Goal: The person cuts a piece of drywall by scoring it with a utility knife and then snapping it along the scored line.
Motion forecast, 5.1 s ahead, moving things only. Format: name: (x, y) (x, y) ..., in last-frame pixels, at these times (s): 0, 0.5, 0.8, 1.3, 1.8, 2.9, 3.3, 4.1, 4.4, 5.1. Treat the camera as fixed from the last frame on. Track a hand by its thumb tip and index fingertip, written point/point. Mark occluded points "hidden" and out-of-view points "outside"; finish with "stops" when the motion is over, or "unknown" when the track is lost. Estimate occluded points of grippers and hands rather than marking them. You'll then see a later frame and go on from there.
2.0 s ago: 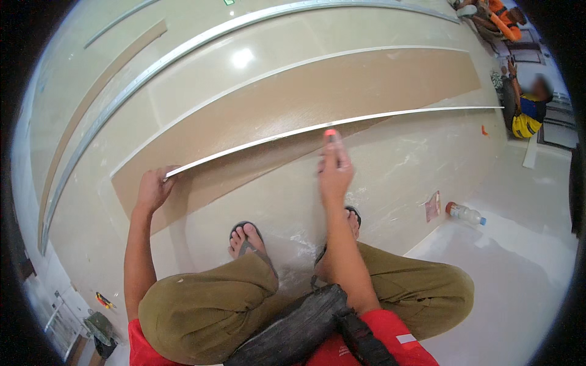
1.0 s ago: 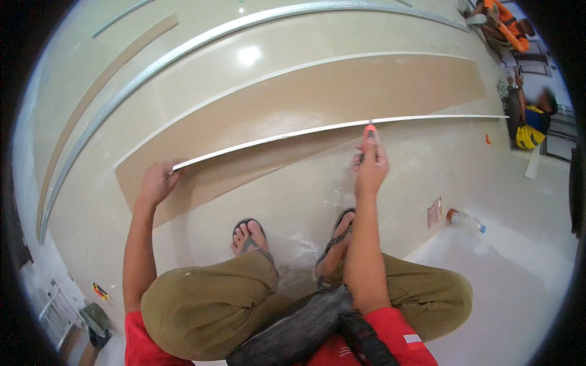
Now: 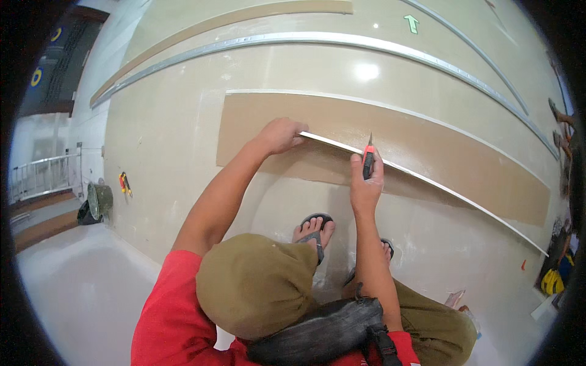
narrow drywall strip: (412, 174) (402, 175) (399, 180) (398, 174) (397, 176) (398, 176) (395, 179) (390, 178) stops
orange and black utility knife: (368, 160) (362, 164) (363, 173) (372, 170) (377, 174) (332, 187) (353, 186) (335, 181) (324, 176) (294, 172)
left hand: (301, 141)/(304, 135) (282, 144)/(285, 136) (284, 154)/(295, 144) (302, 155)/(312, 145) (304, 156)/(314, 149) (306, 159)/(310, 154) (304, 159)/(308, 154) (307, 158)/(309, 155) (305, 161)/(307, 156) (302, 162)/(307, 158)
right hand: (358, 156)/(373, 146) (352, 157)/(363, 157) (352, 165)/(361, 166) (360, 162)/(368, 166) (365, 165)/(379, 165) (332, 193)/(339, 184) (349, 190)/(360, 180) (325, 185)/(338, 174) (318, 181)/(330, 169) (285, 179)/(293, 165)

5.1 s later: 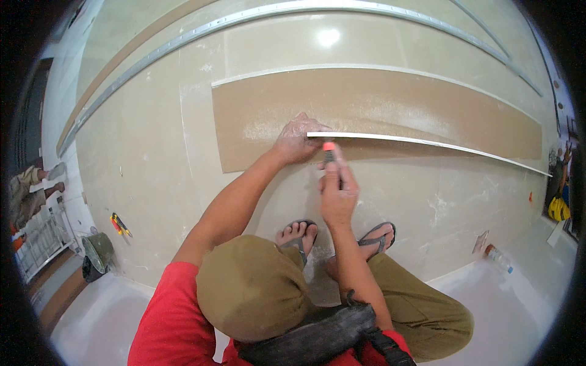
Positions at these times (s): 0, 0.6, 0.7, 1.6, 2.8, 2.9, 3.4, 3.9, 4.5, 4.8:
narrow drywall strip: (421, 142) (425, 148) (423, 156) (388, 168) (362, 161) (366, 163) (376, 153) (369, 154) (358, 157) (362, 160)
orange and black utility knife: (330, 156) (444, 178) (463, 177) (356, 178) (451, 184) (454, 189) (480, 179) (468, 184) (417, 185) (453, 184)
left hand: (326, 142)/(331, 137) (287, 150)/(293, 143) (244, 161)/(248, 153) (285, 194)/(292, 160) (245, 184)/(249, 172) (246, 185)/(250, 172) (240, 183)/(241, 170) (233, 185)/(233, 176) (237, 187)/(234, 178) (241, 187)/(238, 179)
right hand: (322, 167)/(324, 149) (436, 162)/(433, 170) (457, 159)/(452, 172) (340, 171)/(352, 180) (455, 184)/(450, 176) (458, 190)/(457, 180) (483, 178)/(485, 171) (469, 186)/(471, 175) (418, 191)/(420, 177) (450, 188)/(452, 177)

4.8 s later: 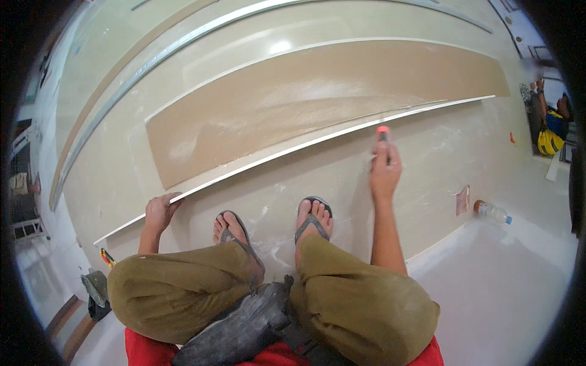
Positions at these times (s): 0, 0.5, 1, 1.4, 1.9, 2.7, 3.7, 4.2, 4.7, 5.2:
narrow drywall strip: (288, 151) (273, 158) (272, 158) (298, 141) (274, 158) (272, 166) (267, 170) (254, 176) (261, 173) (260, 171)
orange and black utility knife: (383, 140) (284, 175) (300, 166) (368, 143) (341, 131) (395, 147) (363, 160) (294, 187) (283, 201) (359, 165)
left hand: (181, 202)/(179, 196) (179, 203)/(177, 197) (179, 202)/(177, 197) (183, 199)/(181, 189) (142, 221)/(139, 216) (208, 194)/(212, 185) (209, 196)/(213, 185) (207, 199)/(212, 186) (207, 199)/(211, 187) (185, 208)/(182, 199)
right hand: (379, 146)/(380, 134) (294, 179)/(294, 160) (297, 179)/(298, 159) (353, 150)/(367, 139) (353, 139)/(353, 133) (391, 146)/(390, 140) (360, 168)/(364, 152) (306, 191)/(307, 171) (293, 199)/(294, 182) (361, 163)/(355, 163)

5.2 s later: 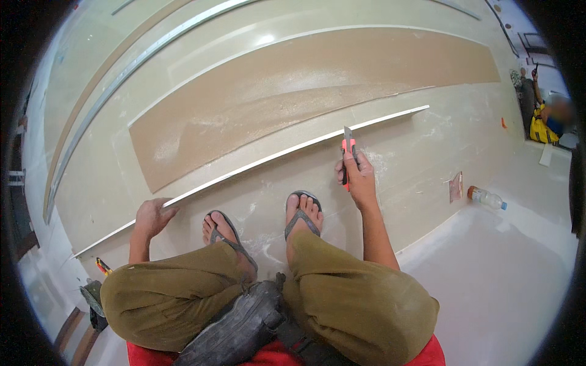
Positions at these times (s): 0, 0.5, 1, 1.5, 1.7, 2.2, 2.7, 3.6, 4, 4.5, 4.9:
narrow drywall strip: (247, 167) (254, 175) (249, 176) (250, 175) (250, 175) (249, 175) (250, 175) (217, 164) (224, 177) (218, 184) (219, 184)
orange and black utility knife: (348, 156) (346, 167) (336, 171) (332, 171) (341, 168) (346, 168) (294, 183) (376, 143) (385, 142) (286, 182) (309, 169)
left hand: (174, 210)/(171, 201) (192, 206)/(195, 192) (191, 208)/(194, 193) (191, 207)/(194, 193) (191, 207)/(195, 193) (192, 206)/(195, 193) (190, 206)/(191, 195) (178, 198)/(179, 185) (183, 201)/(183, 194) stops
right hand: (349, 153)/(343, 154) (345, 158)/(338, 166) (340, 158)/(334, 172) (337, 158)/(333, 176) (341, 157)/(335, 175) (338, 157)/(332, 174) (299, 181)/(299, 190) (386, 137)/(373, 133) (392, 136)/(387, 127) (287, 187)/(282, 171) (311, 175)/(308, 160)

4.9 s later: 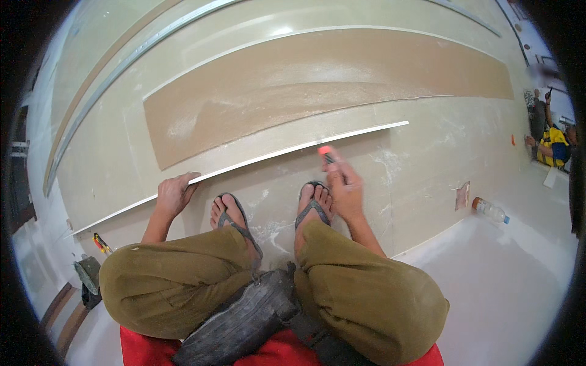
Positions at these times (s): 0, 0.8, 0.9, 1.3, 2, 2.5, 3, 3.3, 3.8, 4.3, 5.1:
narrow drywall strip: (233, 167) (237, 165) (236, 165) (236, 165) (237, 165) (235, 166) (236, 164) (233, 166) (232, 169) (227, 168) (214, 176)
orange and black utility knife: (330, 160) (368, 152) (367, 151) (381, 148) (366, 148) (390, 146) (414, 144) (399, 144) (419, 144) (408, 142) (406, 173)
right hand: (332, 166)/(329, 152) (358, 160)/(356, 147) (365, 158)/(364, 146) (376, 156)/(375, 144) (370, 153)/(368, 143) (394, 148)/(390, 140) (413, 145)/(408, 140) (397, 149)/(393, 142) (416, 147)/(412, 142) (412, 144)/(408, 138) (406, 171)/(413, 168)

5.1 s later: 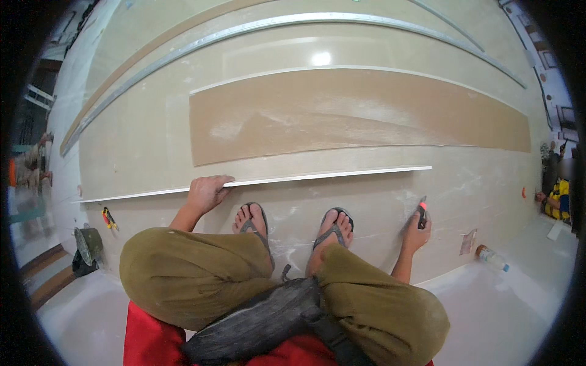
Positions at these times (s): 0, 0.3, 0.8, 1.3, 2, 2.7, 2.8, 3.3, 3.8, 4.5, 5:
narrow drywall strip: (247, 183) (258, 176) (287, 184) (301, 179) (276, 174) (275, 171) (276, 172) (272, 172) stops
orange and black utility knife: (422, 214) (419, 211) (415, 210) (420, 211) (416, 194) (406, 193) (408, 195) (410, 198) (417, 194) (413, 194) (382, 193)
left hand: (230, 189)/(233, 180) (231, 186)/(226, 180) (230, 183)/(218, 175) (240, 199)/(257, 178) (236, 180)/(247, 171) stops
right hand: (423, 212)/(429, 211) (422, 209)/(417, 212) (406, 196)/(408, 199) (408, 194)/(413, 203) (412, 189)/(404, 192) (401, 195)/(411, 186) (403, 196)/(413, 187) (419, 193)/(409, 189) (424, 191)/(414, 195) (413, 189)/(404, 194) (390, 190)/(382, 198)

